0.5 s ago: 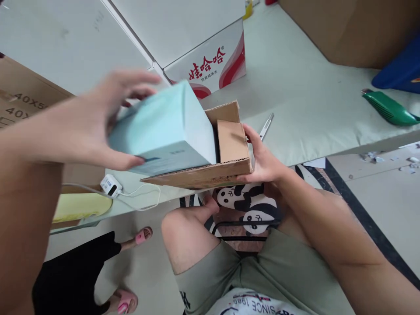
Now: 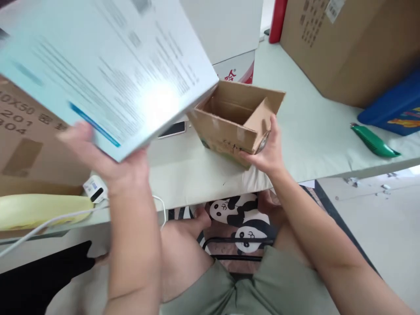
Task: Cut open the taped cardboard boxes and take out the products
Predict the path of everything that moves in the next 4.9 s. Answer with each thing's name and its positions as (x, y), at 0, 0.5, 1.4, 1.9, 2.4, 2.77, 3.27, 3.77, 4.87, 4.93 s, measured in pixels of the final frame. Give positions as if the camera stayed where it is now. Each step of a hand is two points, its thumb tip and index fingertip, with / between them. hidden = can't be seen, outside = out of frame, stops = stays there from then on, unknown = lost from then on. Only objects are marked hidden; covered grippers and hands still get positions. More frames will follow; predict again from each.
cardboard box with green print: (235, 121) (238, 108) (238, 108) (238, 108) (238, 108) (238, 108) (238, 108) (238, 108) (277, 89) (280, 85)
light blue and white product box: (112, 70) (209, 168) (195, 159) (145, 38) outside (327, 114) hidden hidden hidden hidden
left hand: (106, 114)/(146, 99) (175, 178)/(175, 158) (178, 179)/(181, 153) (124, 83)/(145, 83) (162, 145)/(178, 144) (200, 160)/(207, 164) (204, 149)/(212, 155) (199, 148)/(207, 153) (192, 155)/(203, 159) (192, 154)/(203, 159)

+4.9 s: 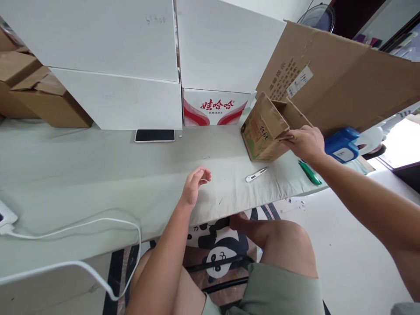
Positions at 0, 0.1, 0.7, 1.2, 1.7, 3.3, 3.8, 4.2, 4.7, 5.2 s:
cardboard box with green print: (272, 129) (274, 126) (263, 106) (259, 108) stops
white utility knife: (257, 174) (257, 174) (257, 174) (257, 174) (257, 174) (257, 174) (257, 174) (256, 175) (285, 168) (262, 187)
plain taped cardboard box: (56, 101) (56, 101) (56, 101) (56, 101) (56, 101) (201, 177) (210, 176) (212, 178) (230, 177) (233, 178)
left hand: (203, 170)/(209, 175) (203, 169)/(209, 175) (208, 166)/(214, 172) (207, 165)/(212, 170) (174, 177)/(184, 182) (153, 176)/(155, 164) (188, 180)/(180, 161) (189, 181)/(182, 161) (208, 189)/(198, 175) (214, 196)/(206, 178)
right hand: (279, 141)/(283, 142) (279, 136)/(285, 136) (265, 102)/(278, 106) (256, 122)/(253, 110) (168, 138)/(157, 130) (229, 184)/(223, 165) (245, 177)/(243, 165) (258, 175)/(253, 172) (277, 164)/(272, 161) (240, 188)/(244, 186)

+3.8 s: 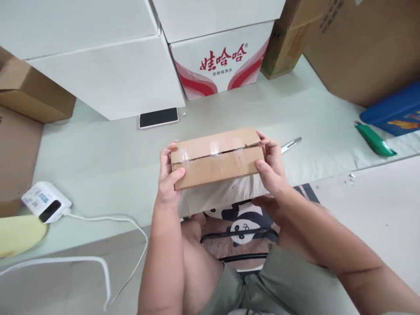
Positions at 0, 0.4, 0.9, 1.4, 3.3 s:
white utility knife: (290, 145) (279, 150) (326, 147) (275, 182) (270, 132)
plain taped cardboard box: (217, 158) (222, 159) (239, 159) (242, 161) (242, 167)
left hand: (184, 170)/(174, 147) (184, 171)/(176, 147) (206, 180)/(197, 161) (216, 187)/(206, 165) (191, 176)/(198, 158)
right hand: (259, 159)/(257, 142) (282, 151)/(275, 146) (311, 142)/(302, 136) (244, 184)/(251, 180) unknown

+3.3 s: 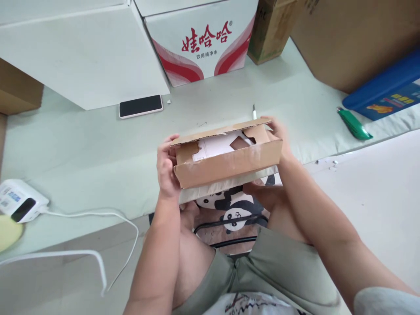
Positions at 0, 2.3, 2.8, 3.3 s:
plain taped cardboard box: (226, 155) (239, 160) (256, 105) (251, 105)
white Super Meal box: (217, 145) (214, 133) (187, 96) (177, 146)
left hand: (172, 164)/(180, 146) (207, 158)/(222, 113) (190, 149)/(129, 129) (178, 172)/(150, 164)

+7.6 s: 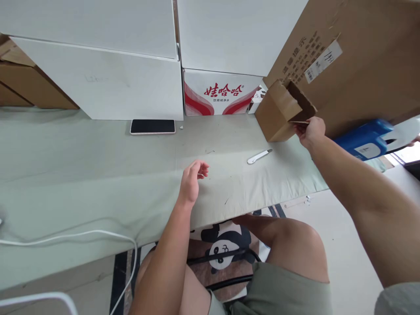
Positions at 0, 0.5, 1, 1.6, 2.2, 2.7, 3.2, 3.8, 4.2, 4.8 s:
white utility knife: (259, 157) (259, 157) (259, 157) (259, 157) (259, 157) (259, 157) (259, 157) (261, 153) (262, 160) (263, 188)
plain taped cardboard box: (282, 111) (263, 97) stops
plain taped cardboard box: (39, 86) (39, 86) (39, 86) (21, 80) (10, 112) (181, 182) (208, 175) (217, 173) (230, 172) (232, 172)
left hand: (199, 162)/(207, 169) (202, 157)/(210, 165) (159, 171)/(179, 173) (82, 183)/(115, 171) (34, 201)/(68, 186) (77, 193)/(85, 171) (177, 187)/(168, 161) (186, 187)/(176, 161) (206, 196)/(195, 171) (208, 199)/(196, 171)
right hand: (301, 121)/(304, 117) (277, 95)/(269, 100) (187, 118)/(188, 110) (21, 102)/(15, 80) (36, 134)/(11, 107) (197, 185)/(196, 166) (239, 172)/(237, 159) (261, 155)/(259, 153) unknown

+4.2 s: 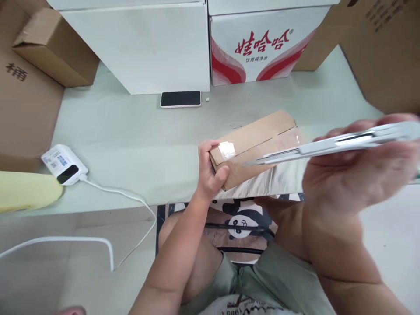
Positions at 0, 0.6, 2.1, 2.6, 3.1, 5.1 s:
white utility knife: (301, 137) (302, 165) (310, 134) stops
plain taped cardboard box: (256, 147) (258, 147) (251, 153) (255, 160) (260, 165) (270, 160)
teal product box: hidden hidden (251, 143) (258, 162) (261, 172) (271, 165)
left hand: (226, 169)/(216, 143) (228, 173)/(217, 143) (214, 160)/(195, 136) (222, 154)/(219, 153) (206, 155)/(221, 171) (268, 169)/(264, 159)

